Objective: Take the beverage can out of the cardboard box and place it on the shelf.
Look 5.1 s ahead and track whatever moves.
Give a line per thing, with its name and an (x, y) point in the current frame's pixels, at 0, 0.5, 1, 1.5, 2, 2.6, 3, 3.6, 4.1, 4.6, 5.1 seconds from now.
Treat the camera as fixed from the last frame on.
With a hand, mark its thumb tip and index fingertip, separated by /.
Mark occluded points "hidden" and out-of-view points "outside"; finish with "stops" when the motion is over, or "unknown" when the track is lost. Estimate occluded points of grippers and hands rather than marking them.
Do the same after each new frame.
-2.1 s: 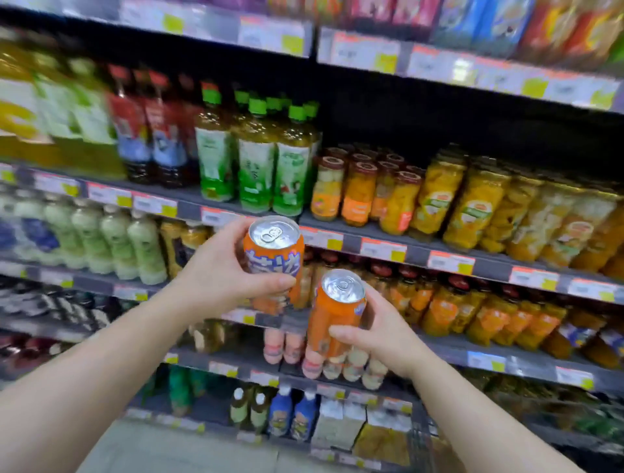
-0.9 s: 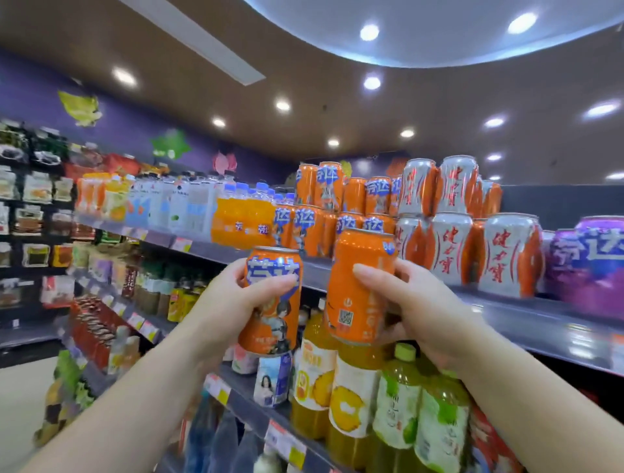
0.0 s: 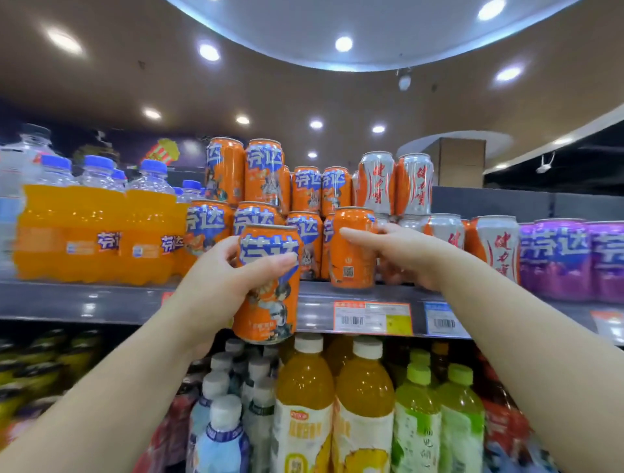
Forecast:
orange Fanta can: (352, 248) (361, 249) (358, 249) (354, 191) (304, 179) stops
orange Fanta can: (267, 284) (268, 282) (262, 274) (259, 268) (256, 276) (257, 275) (287, 260) (355, 169) (349, 171) (344, 179) (343, 179)
left hand: (297, 263)/(284, 243) (296, 258)/(285, 241) (299, 254)/(282, 236) (287, 243)/(277, 230) (288, 249)/(269, 237) (288, 249)/(271, 235) (314, 230)/(302, 219) (345, 294)/(318, 215) (338, 298)/(316, 216) stops
right hand: (336, 234)/(353, 235) (348, 253)/(359, 247) (340, 262)/(356, 245) (340, 203)/(368, 144) (294, 186)/(319, 139) (296, 186)/(326, 144) (303, 281)/(305, 205) (348, 184)/(366, 140) (333, 175)/(363, 142) (330, 183)/(365, 134) (334, 180)/(362, 136)

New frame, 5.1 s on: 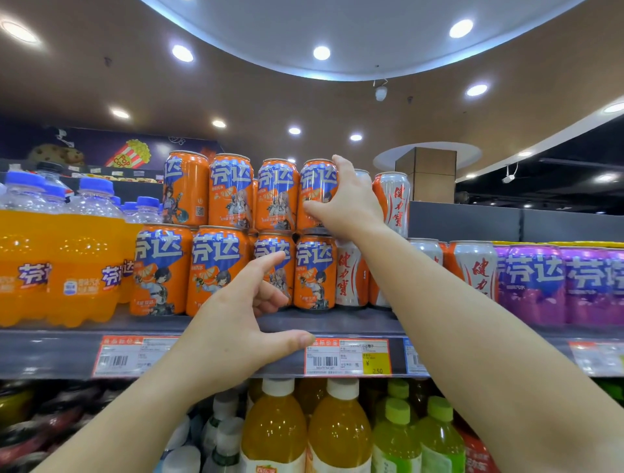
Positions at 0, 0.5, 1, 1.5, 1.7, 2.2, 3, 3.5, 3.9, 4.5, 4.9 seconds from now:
left hand: (311, 340)/(290, 247) (310, 339)/(288, 245) (309, 339)/(288, 247) (313, 340)/(290, 246) (313, 339)/(292, 248) (315, 338)/(293, 249) (437, 388)/(403, 319) outside outside outside outside
right hand: (307, 199)/(337, 152) (304, 214)/(336, 162) (310, 218)/(332, 175) (310, 219)/(321, 191) (311, 225)/(326, 211) (314, 231)/(329, 233) (435, 345)/(449, 338) outside outside outside outside

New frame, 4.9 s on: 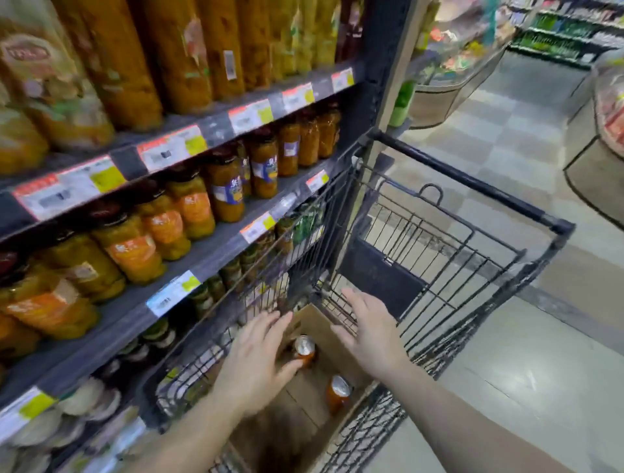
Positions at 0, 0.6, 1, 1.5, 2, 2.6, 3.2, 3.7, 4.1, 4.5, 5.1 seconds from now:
orange Fanta can: (337, 393) (337, 393) (341, 391) (314, 383) (324, 340) (342, 316) (341, 318) (321, 308) (176, 318) hidden hidden
orange Fanta can: (303, 351) (303, 351) (303, 351) (303, 351) (303, 351) (303, 351) (299, 358) (276, 350) (66, 432) hidden hidden
left hand: (303, 354)/(289, 305) (332, 393)/(320, 356) (341, 407)/(334, 369) (321, 398)/(311, 363) (331, 358)/(331, 315) (313, 381)/(288, 348) (313, 374)/(295, 352) (304, 375)/(276, 338) outside/(60, 399) unknown
right hand: (332, 322)/(342, 281) (322, 348)/(322, 309) (324, 341)/(324, 301) (322, 347)/(323, 305) (315, 364)/(312, 322) (327, 340)/(333, 309) (325, 343)/(331, 316) (310, 341)/(314, 303) (160, 397)/(161, 313) unknown

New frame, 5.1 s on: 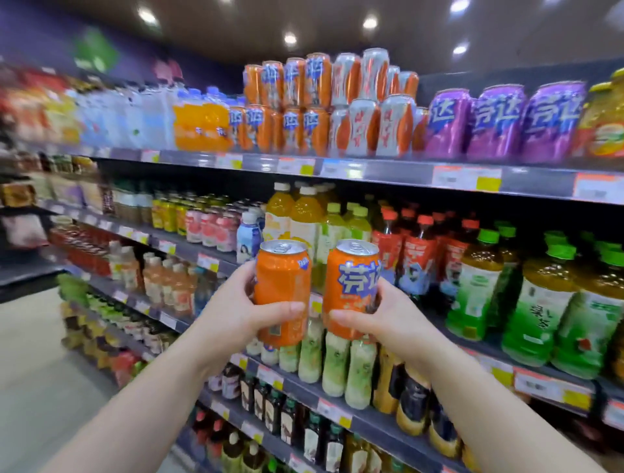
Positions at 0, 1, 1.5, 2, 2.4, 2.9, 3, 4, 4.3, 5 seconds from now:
orange Fanta can: (352, 289) (254, 124) (280, 129) stops
orange Fanta can: (283, 293) (210, 166) (214, 166) (214, 169) (217, 170) (252, 181) (257, 187) (298, 113) (303, 131) (305, 131)
left hand: (307, 309)/(288, 267) (217, 167)/(221, 157) (217, 164)/(225, 158) (220, 170)/(226, 161) (217, 170)/(229, 161) (256, 205)/(260, 183) (256, 210)/(266, 181) (234, 186)/(243, 154) (216, 191)/(234, 174) (237, 202)/(239, 180)
right hand: (331, 316)/(343, 286) (230, 133)/(264, 132) (262, 137)/(288, 136) (270, 143)/(287, 141) (259, 117)/(281, 110) (227, 185)/(259, 178) (243, 187)/(261, 182) (275, 116)/(291, 102) (287, 130)/(299, 123) (287, 138)/(306, 125)

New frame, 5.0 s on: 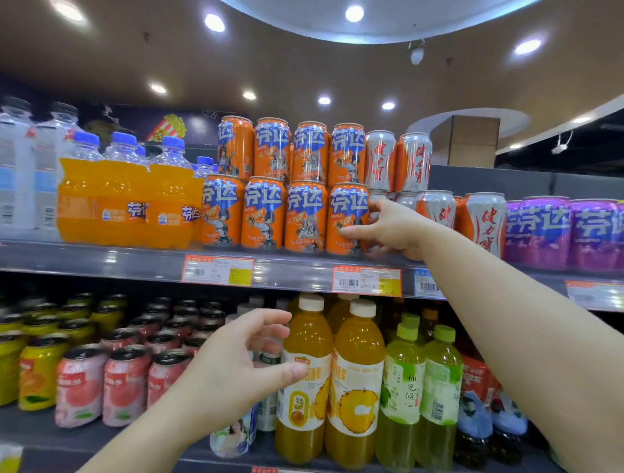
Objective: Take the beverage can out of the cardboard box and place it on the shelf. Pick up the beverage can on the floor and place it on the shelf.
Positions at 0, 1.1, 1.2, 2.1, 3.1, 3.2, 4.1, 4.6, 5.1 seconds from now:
silver and orange Jianlibao can: hidden hidden outside outside outside outside outside (288, 459) (423, 268)
orange Fanta can: hidden hidden hidden outside outside outside outside outside (351, 322)
left hand: (304, 369)/(295, 317) outside outside outside outside outside outside outside/(224, 384) (369, 311)/(351, 270)
right hand: (338, 232)/(349, 212) outside outside outside outside outside outside (273, 421)/(317, 346) (406, 236)/(420, 215)

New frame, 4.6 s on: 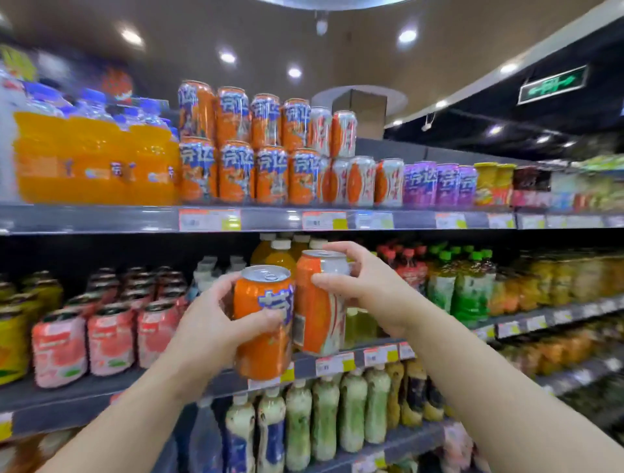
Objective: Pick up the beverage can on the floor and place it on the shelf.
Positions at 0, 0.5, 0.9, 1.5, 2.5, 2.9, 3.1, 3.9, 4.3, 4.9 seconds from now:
silver and orange Jianlibao can: (320, 302) (367, 204) (341, 170) (338, 179) (349, 177) (349, 177) (349, 177) hidden hidden hidden
orange Fanta can: (263, 322) (333, 237) (322, 230) (324, 237) (316, 247) (311, 175) (286, 119) (202, 101) stops
left hand: (284, 328)/(266, 279) (345, 228)/(322, 210) (336, 224)/(310, 208) (339, 237)/(313, 220) (327, 248)/(308, 224) (308, 238)/(280, 200) (281, 234)/(255, 203) (216, 249)/(195, 216) (213, 249)/(190, 215) (205, 228)/(184, 200)
right hand: (310, 285)/(317, 252) (358, 184)/(361, 172) (326, 148)/(336, 138) (330, 173)/(336, 145) (307, 235)/(298, 213) (311, 152)/(300, 148) (279, 90)/(280, 105) (180, 58)/(204, 78) (178, 61)/(205, 81) (177, 64)/(204, 71)

